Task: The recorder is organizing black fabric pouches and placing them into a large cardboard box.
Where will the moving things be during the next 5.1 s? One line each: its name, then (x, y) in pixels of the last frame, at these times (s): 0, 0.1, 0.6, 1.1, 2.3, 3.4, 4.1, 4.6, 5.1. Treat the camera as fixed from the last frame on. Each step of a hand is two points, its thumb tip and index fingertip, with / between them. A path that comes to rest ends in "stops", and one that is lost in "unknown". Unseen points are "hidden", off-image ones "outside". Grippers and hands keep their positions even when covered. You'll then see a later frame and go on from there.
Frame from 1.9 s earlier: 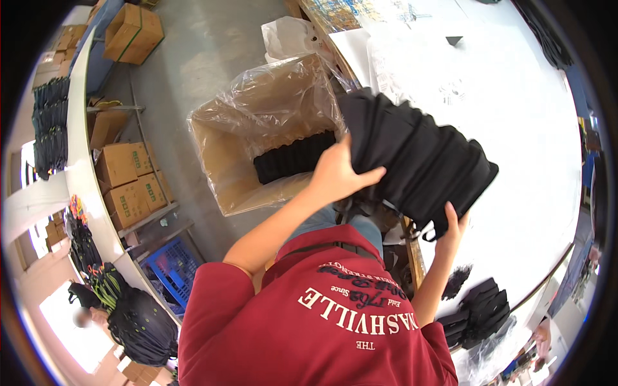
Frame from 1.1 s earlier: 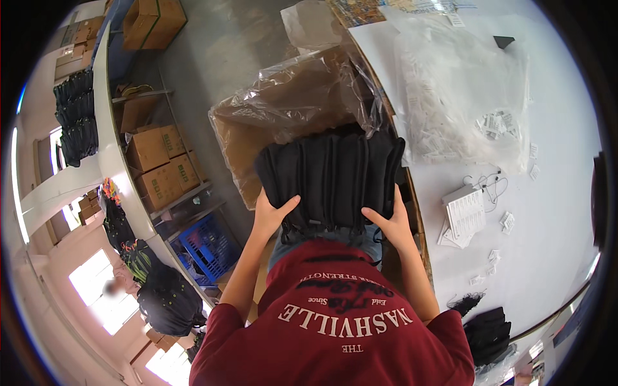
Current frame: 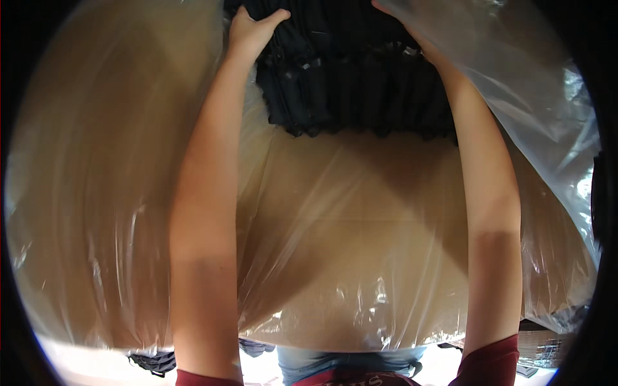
stack of black fabric pouches: (333, 27) (313, 30) (305, 29) (303, 25) (498, 108) (498, 108) hidden hidden hidden
black fabric pouch: hidden hidden hidden hidden hidden hidden (446, 338) (460, 353) (483, 345)
left hand: (288, 11)/(263, 0) (274, 11)/outside (272, 15)/(219, 3) (258, 6)/outside unknown
right hand: (396, 25)/(397, 20) (374, 29)/(378, 24) (366, 25)/(380, 18) (357, 17)/(380, 8) (484, 333)/(484, 326) (404, 325)/(406, 318) (439, 335)/(440, 336) (452, 352)/(453, 349) (437, 329)/(438, 332)

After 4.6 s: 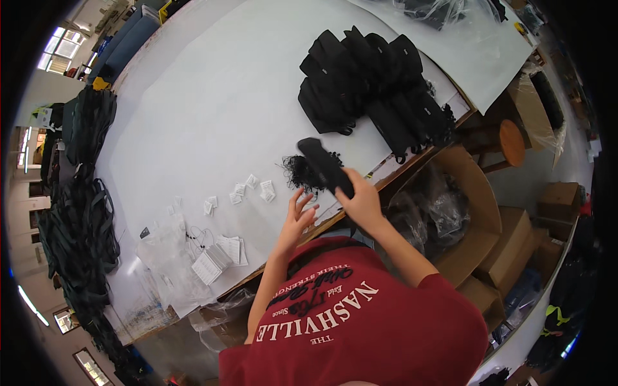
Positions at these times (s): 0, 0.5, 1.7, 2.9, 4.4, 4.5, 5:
black fabric pouch: (326, 166) (274, 184) (231, 145) (224, 148) (220, 142) (219, 141) hidden
black fabric pouch: (389, 128) (385, 122) (244, 140) (242, 149) hidden hidden hidden
black fabric pouch: hidden (402, 117) (402, 117) (396, 119) (245, 139) hidden hidden
black fabric pouch: hidden hidden (410, 113) (410, 113) (258, 117) (253, 128) (249, 128)
left hand: (308, 207)/(306, 194) (262, 175)/(279, 172) (232, 147)/(236, 149) (241, 150)/(223, 136) (246, 145)/(227, 134) (246, 146)/(230, 132) (250, 138)/(243, 125)
right hand: (339, 187)/(344, 169) (393, 141)/(400, 121) (250, 153)/(248, 138) (404, 143)/(408, 133) (271, 119)/(266, 110) (268, 128)/(264, 121) (256, 142)/(254, 130)

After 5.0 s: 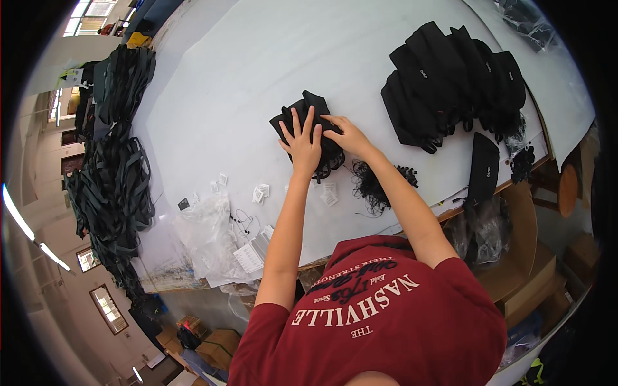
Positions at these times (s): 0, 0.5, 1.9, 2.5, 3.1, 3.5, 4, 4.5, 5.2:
black fabric pouch: hidden hidden (280, 142) (280, 142) (288, 153) (289, 137) hidden hidden hidden
black fabric pouch: (484, 168) (490, 169) (338, 119) (344, 117) (342, 118) (341, 119) (313, 116) hidden hidden
black fabric pouch: hidden hidden hidden hidden (444, 63) (444, 63) (444, 63) (440, 60) (350, 94)
left hand: (320, 129)/(313, 111) (321, 129)/(313, 112) (330, 108)/(317, 88) (333, 98)/(327, 93) (286, 156)/(272, 155) (310, 137)/(294, 125) (320, 126)/(291, 117) (327, 129)/(292, 119) (328, 127)/(297, 118)
right hand: (326, 134)/(325, 116) (467, 161)/(473, 156) (344, 130)/(352, 125) (350, 131)/(361, 129) (351, 129)/(354, 120) (350, 125)/(351, 118) (320, 134)/(322, 122) (427, 84)/(435, 67) (381, 102)/(376, 105)

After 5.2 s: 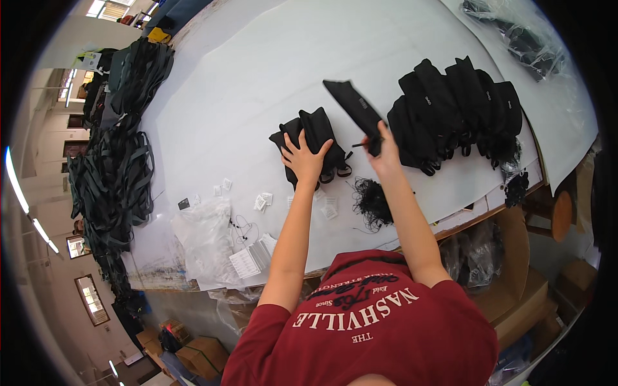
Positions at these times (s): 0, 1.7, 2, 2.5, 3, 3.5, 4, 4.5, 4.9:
stack of black fabric pouches: (309, 145) (313, 147) (316, 143) (318, 143) (320, 144) (328, 141) (330, 141) (334, 138) (326, 141)
black fabric pouch: (355, 112) (331, 134) (331, 134) hidden hidden hidden hidden hidden hidden
black fabric pouch: (436, 95) (410, 72) (344, 127) (348, 128) (348, 128) (348, 128) (348, 128) hidden hidden
black fabric pouch: hidden hidden (426, 105) (426, 101) (391, 89) (363, 124) (363, 124) hidden hidden
black fabric pouch: hidden hidden hidden hidden (437, 104) (437, 104) (442, 94) (375, 117) (358, 123)
right hand: (384, 122)/(379, 124) (419, 106)/(423, 77) (359, 157)/(351, 127) (434, 128)/(434, 97) (398, 105)/(401, 86) (383, 124)/(385, 112) (445, 107)/(452, 74) (384, 118)/(383, 118) (365, 122)/(361, 114)

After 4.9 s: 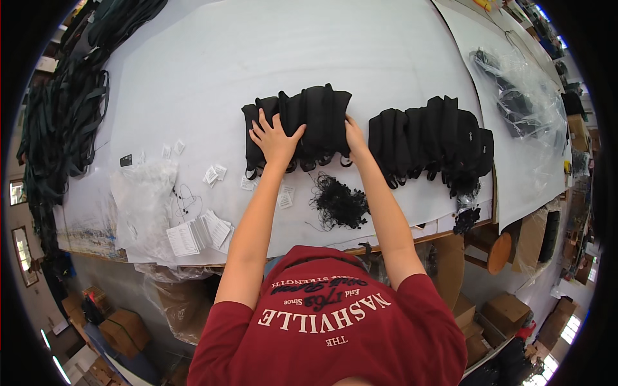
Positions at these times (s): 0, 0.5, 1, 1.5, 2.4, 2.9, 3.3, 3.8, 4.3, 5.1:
stack of black fabric pouches: (297, 127) (297, 128) (300, 129) (290, 128) (293, 126) (300, 126) (303, 125) (307, 119) (301, 98) (146, 258)
black fabric pouch: (378, 140) (378, 140) (382, 138) (379, 130) (351, 107) (355, 109) hidden hidden hidden hidden
left hand: (302, 127)/(275, 114) (295, 125)/(268, 113) (314, 122)/(293, 103) (350, 137)/(347, 118) (339, 132)/(342, 111) (252, 124)/(238, 125) (262, 117)/(250, 121) (273, 110)/(266, 112) (265, 94)/(260, 85) (130, 290)/(133, 269)
right hand: (343, 121)/(339, 112) (358, 133)/(358, 119) (379, 151)/(379, 128) (387, 123)/(389, 105) (346, 123)/(357, 109) (354, 124)/(358, 117) (350, 121)/(357, 118) (342, 120)/(354, 113) (349, 114)/(352, 100) (189, 253)/(192, 229)

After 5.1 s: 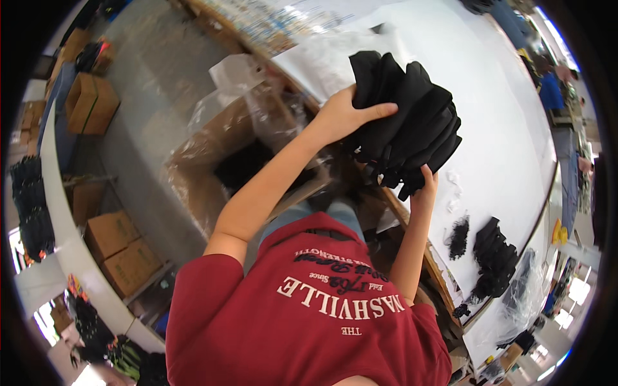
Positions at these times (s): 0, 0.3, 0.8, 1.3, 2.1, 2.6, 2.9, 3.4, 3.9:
stack of black fabric pouches: (404, 118) (350, 133) (311, 173) (279, 196) (272, 195) (275, 181) (282, 162) (278, 156) (281, 152)
left hand: (391, 112)/(373, 96) (322, 129)/(311, 118) (280, 188)/(274, 185) (254, 209)/(255, 208) (254, 201)/(256, 204) (259, 187)/(259, 188) (262, 161)/(261, 162) (256, 141)/(261, 145) (260, 142)/(264, 148)
right hand: (423, 165)/(426, 153) (380, 165)/(388, 154) (337, 189)/(348, 169) (301, 201)/(311, 184) (283, 193)/(289, 185) (289, 178)/(292, 171) (290, 152)/(295, 146) (287, 139)/(289, 129) (261, 159)/(259, 156)

